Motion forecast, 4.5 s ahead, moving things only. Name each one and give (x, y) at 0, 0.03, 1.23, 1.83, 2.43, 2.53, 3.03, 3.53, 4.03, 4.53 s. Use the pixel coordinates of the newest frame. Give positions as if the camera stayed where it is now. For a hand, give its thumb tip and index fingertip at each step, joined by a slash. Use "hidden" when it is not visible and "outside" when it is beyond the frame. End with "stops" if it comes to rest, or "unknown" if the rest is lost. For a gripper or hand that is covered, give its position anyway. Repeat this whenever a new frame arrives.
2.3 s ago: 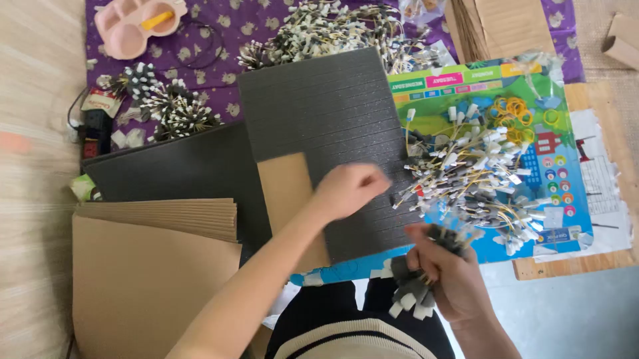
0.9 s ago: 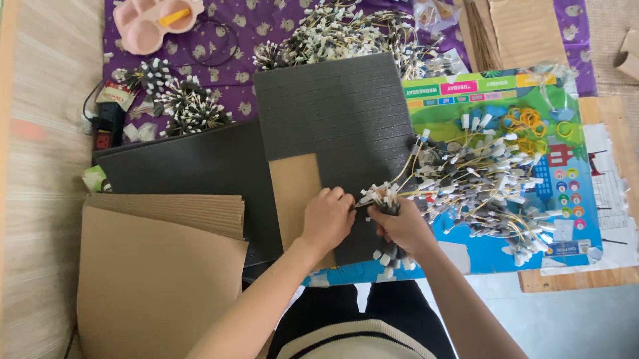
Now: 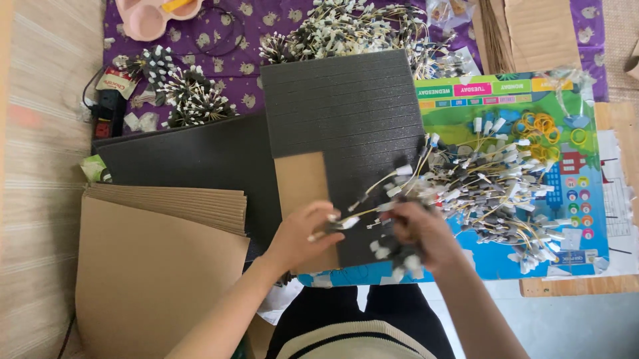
bundle of foam-wrapped wires: (407, 234) (404, 234) (365, 236) (365, 240) (389, 260) (390, 264) (394, 261) (396, 263) (400, 278) (398, 280)
yellow wire with white connectors: (354, 216) (351, 216) (314, 221) (322, 223) (328, 229) (328, 234) (328, 198) (334, 198) (309, 248) (322, 232)
dark gray foam strip: hidden hidden (297, 152) (203, 146) (320, 216) (346, 232) (358, 221) (357, 222) (338, 236) (355, 229)
left hand: (343, 236)/(338, 218) (346, 235)/(341, 209) (313, 155)/(311, 140) (194, 120)/(193, 116) (341, 225)/(335, 190) (338, 224)/(338, 231) (358, 229)/(347, 246) (361, 225)/(345, 245) (321, 225)/(348, 225) (360, 260)/(365, 190)
right hand: (397, 206)/(391, 210) (388, 210)/(386, 209) (353, 216)/(346, 211) (358, 222)/(352, 220) (383, 225)/(373, 221) (382, 228)/(373, 223) (376, 230)/(377, 221) (373, 234)/(378, 225) (378, 257)/(377, 244) (366, 267)/(370, 251)

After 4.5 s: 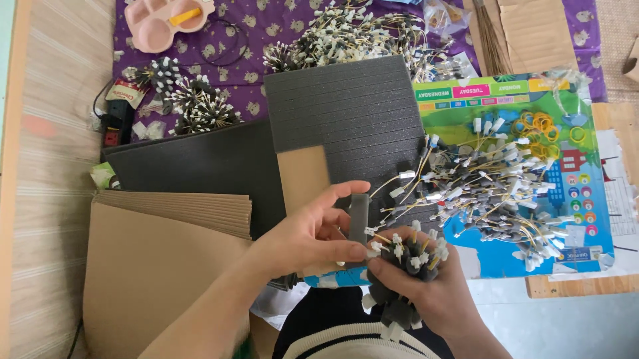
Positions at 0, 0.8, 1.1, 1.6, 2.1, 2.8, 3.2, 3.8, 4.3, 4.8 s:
bundle of foam-wrapped wires: (401, 274) (420, 256) (414, 272) (414, 268) (412, 271) (410, 256) (422, 249) (380, 257) (377, 249) (369, 265)
yellow wire with white connectors: (326, 228) (344, 204) (321, 226) (321, 223) (318, 243) (378, 271) hidden hidden hidden hidden
yellow wire with white connectors: (335, 231) (335, 231) (335, 231) (335, 231) (335, 231) (335, 231) (338, 230) (342, 201) (327, 222) (314, 246)
dark gray foam strip: (358, 224) (377, 232) (374, 237) (361, 234) (368, 241) hidden hidden hidden hidden hidden
dark gray foam strip: hidden hidden hidden hidden hidden hidden hidden hidden (305, 141) (281, 134)
left hand: (363, 251)/(368, 187) (378, 271)/(378, 259) (360, 238)/(372, 222) (347, 225)/(373, 208) (361, 248)/(371, 215) (383, 275)/(347, 291) (350, 226)/(332, 229) (344, 200)/(340, 201) (317, 144)/(314, 135) (269, 113)/(269, 92)
right hand: (370, 261)/(374, 247) (397, 225)/(398, 221) (399, 242)/(393, 234) (382, 255)/(385, 235) (387, 243)/(392, 243) (388, 234)/(392, 231) (402, 220)/(399, 217) (354, 235)/(352, 234) (354, 228)/(356, 226) (345, 247)/(345, 248)

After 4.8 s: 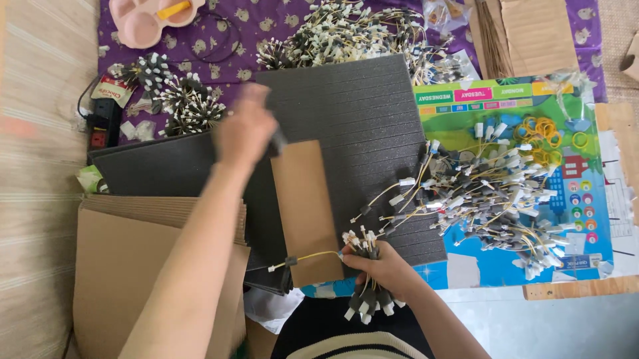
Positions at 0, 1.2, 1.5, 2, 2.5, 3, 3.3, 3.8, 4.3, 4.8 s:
bundle of foam-wrapped wires: (367, 274) (407, 273) (410, 277) (410, 285) (410, 288) (421, 297) (420, 302) (433, 278) (429, 285) (425, 286)
yellow wire with white connectors: (312, 255) (351, 221) (359, 234) (348, 239) (338, 252) (346, 258) (333, 282) (360, 227) (354, 231) (346, 293)
dark gray foam strip: (276, 138) (356, 269) (358, 267) (369, 253) (359, 261) (378, 251) (358, 257) (390, 261) (388, 246) (381, 265)
left hand: (263, 116)/(264, 94) (376, 249)/(367, 260) (378, 250)/(367, 264) (363, 270)/(374, 260) (359, 246)/(369, 233) (387, 279)/(391, 209) (361, 228)/(367, 205) (394, 300)/(390, 298) (380, 281)/(382, 213) (388, 281)/(381, 260)
right hand: (343, 257)/(343, 257) (384, 252)/(390, 240) (387, 253)/(389, 244) (393, 256)/(389, 250) (385, 270)/(382, 270) (379, 284)/(383, 278) (374, 298)/(377, 282) (407, 250)/(410, 245) (399, 265)/(410, 255) (401, 252)/(407, 271)

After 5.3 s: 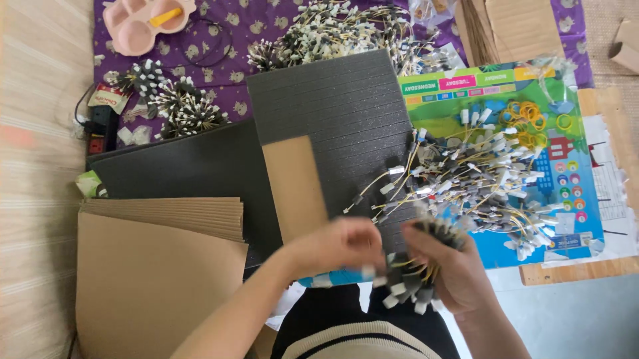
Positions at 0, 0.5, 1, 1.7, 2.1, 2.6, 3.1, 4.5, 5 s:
bundle of foam-wrapped wires: (426, 259) (436, 246) (406, 252) (376, 242) (380, 241) (401, 240) (402, 246) (411, 274) (412, 274)
yellow wire with white connectors: (372, 182) (377, 204) (342, 232) (329, 205) (335, 181) (338, 188) (340, 183) (315, 249) (315, 256)
dark gray foam strip: hidden hidden hidden (260, 119) (289, 160) (341, 237) (340, 242) (351, 235) (362, 262)
left hand: (382, 256)/(378, 255) (370, 208)/(365, 215) (325, 209)/(328, 218) (251, 101)/(245, 96) (306, 192)/(308, 190) (343, 234)/(340, 236) (363, 211)/(343, 234) (337, 210)/(355, 203) (375, 249)/(340, 233)
right hand: (409, 235)/(408, 233) (428, 210)/(417, 191) (383, 231)/(384, 233) (361, 220)/(357, 215) (372, 208)/(370, 201) (388, 204)/(385, 195) (377, 222)/(380, 203) (381, 260)/(381, 250) (376, 263)/(383, 257)

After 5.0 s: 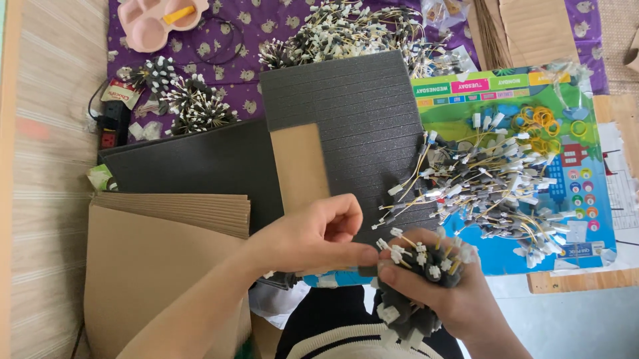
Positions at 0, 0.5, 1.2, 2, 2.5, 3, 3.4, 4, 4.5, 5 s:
bundle of foam-wrapped wires: (417, 281) (412, 278) (416, 272) (416, 275) (427, 274) (436, 260) (386, 241) (372, 234) (367, 237) (383, 259)
yellow wire with white connectors: (321, 261) (320, 267) (346, 216) (323, 248) hidden hidden hidden hidden hidden hidden
yellow wire with white connectors: (415, 175) (415, 175) (415, 175) (415, 175) (415, 175) (401, 172) (363, 178) (342, 187) (339, 195) (349, 213)
dark gray foam strip: (367, 267) (360, 239) (379, 237) (372, 251) hidden hidden hidden hidden hidden hidden
dark gray foam strip: hidden hidden hidden hidden hidden hidden hidden (291, 125) (203, 98) (250, 143)
left hand: (381, 255)/(346, 238) (354, 211)/(361, 189) (365, 248)/(374, 239) (377, 262)/(376, 242) (387, 302)/(387, 284) (392, 184)/(396, 185) (318, 129)/(322, 132) (311, 131)/(309, 113) (170, 82)/(143, 63) (341, 204)/(333, 169)
right hand: (382, 268)/(388, 262) (378, 266)/(381, 262) (404, 245)/(400, 235) (392, 242)/(391, 248) (413, 255)/(418, 239) (432, 219)/(419, 211) (375, 211)/(366, 200) (359, 205)/(355, 199) (356, 213)/(351, 227) (377, 233)/(354, 201)

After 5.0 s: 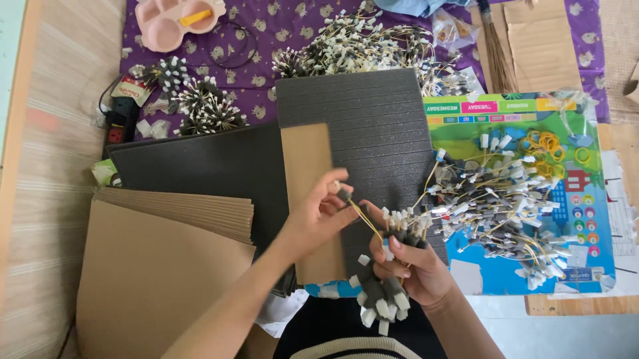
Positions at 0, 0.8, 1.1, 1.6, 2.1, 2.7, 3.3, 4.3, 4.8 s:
bundle of foam-wrapped wires: (393, 267) (409, 262) (411, 263) (408, 263) (410, 286) (419, 293) (421, 282) (423, 277) (417, 268)
yellow wire with white connectors: (365, 219) (376, 194) (375, 195) (376, 188) (330, 239) (344, 270) (358, 215) (340, 224) (361, 237)
dark gray foam strip: (269, 145) (366, 246) (367, 249) (361, 259) (359, 245) (376, 251) (385, 251) (383, 247) (370, 280)
left hand: (355, 211)/(348, 176) (377, 224)/(360, 233) (379, 225)/(362, 236) (381, 227)/(367, 235) (365, 232)/(371, 218) (379, 242)/(375, 239) (375, 281)/(380, 276) (384, 268)/(387, 229) (391, 278)/(374, 283)
right hand: (389, 241)/(366, 208) (388, 241)/(392, 225) (388, 241)/(393, 229) (381, 246)/(389, 238) (388, 272)/(383, 263) (390, 274)/(394, 269) (403, 255)/(402, 249) (397, 252)/(402, 248) (397, 243)/(382, 230)

